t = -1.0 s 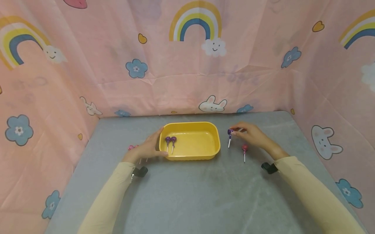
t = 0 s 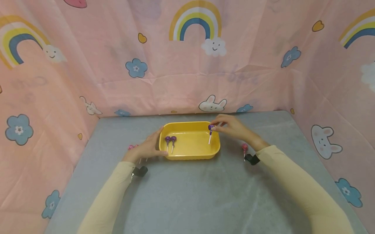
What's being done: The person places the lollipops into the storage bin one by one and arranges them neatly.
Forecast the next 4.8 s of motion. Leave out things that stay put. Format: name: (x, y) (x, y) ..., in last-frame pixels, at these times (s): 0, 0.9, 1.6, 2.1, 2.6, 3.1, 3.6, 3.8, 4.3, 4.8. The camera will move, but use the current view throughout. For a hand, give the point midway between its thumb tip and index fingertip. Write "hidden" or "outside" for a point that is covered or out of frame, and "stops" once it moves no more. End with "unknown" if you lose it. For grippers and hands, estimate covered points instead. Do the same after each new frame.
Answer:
purple lollipop: (210, 130) (198, 127) (187, 128) (181, 130) (180, 132) (178, 136) (179, 138) stops
right hand: (215, 127) (202, 124) (192, 125) (186, 127) (184, 129) (184, 133) (183, 135) stops

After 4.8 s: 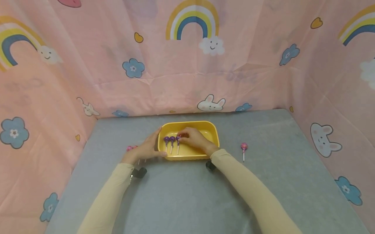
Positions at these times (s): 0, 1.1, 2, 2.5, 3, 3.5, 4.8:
right hand: (183, 137) (183, 138) (183, 137) (185, 137) (189, 136) (197, 131) (238, 131)

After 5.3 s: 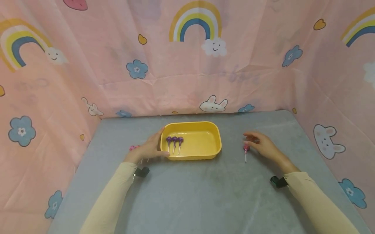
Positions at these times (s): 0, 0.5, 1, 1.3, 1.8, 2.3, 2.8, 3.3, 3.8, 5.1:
pink lollipop: (246, 150) (246, 151) (246, 150) (246, 150) (245, 150) (244, 149) (244, 148) (240, 143) (234, 137) (212, 133)
right hand: (249, 138) (250, 142) (250, 144) (250, 145) (249, 146) (249, 144) (248, 143) (244, 139) (238, 134) (215, 129)

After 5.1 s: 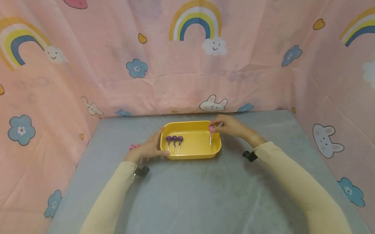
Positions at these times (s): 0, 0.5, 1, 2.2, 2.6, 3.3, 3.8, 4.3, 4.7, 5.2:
pink lollipop: (212, 132) (204, 129) (195, 130) (186, 136) (186, 139) stops
right hand: (215, 128) (207, 126) (199, 127) (190, 133) (190, 135) (190, 137) stops

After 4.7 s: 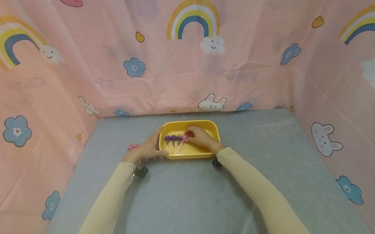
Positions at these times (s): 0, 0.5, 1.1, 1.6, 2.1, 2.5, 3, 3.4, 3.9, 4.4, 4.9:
right hand: (189, 137) (189, 138) (189, 136) (189, 137) (188, 137) (189, 137) (188, 136) (191, 133) (206, 127) (218, 133) (219, 136)

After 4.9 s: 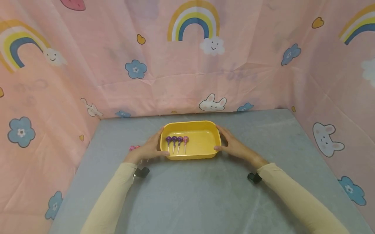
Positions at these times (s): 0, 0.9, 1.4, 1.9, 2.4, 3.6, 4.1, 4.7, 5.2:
pink lollipop: (132, 149) (132, 149) (132, 149) (132, 149) (131, 151) (133, 143) (145, 134) (158, 128) (169, 125)

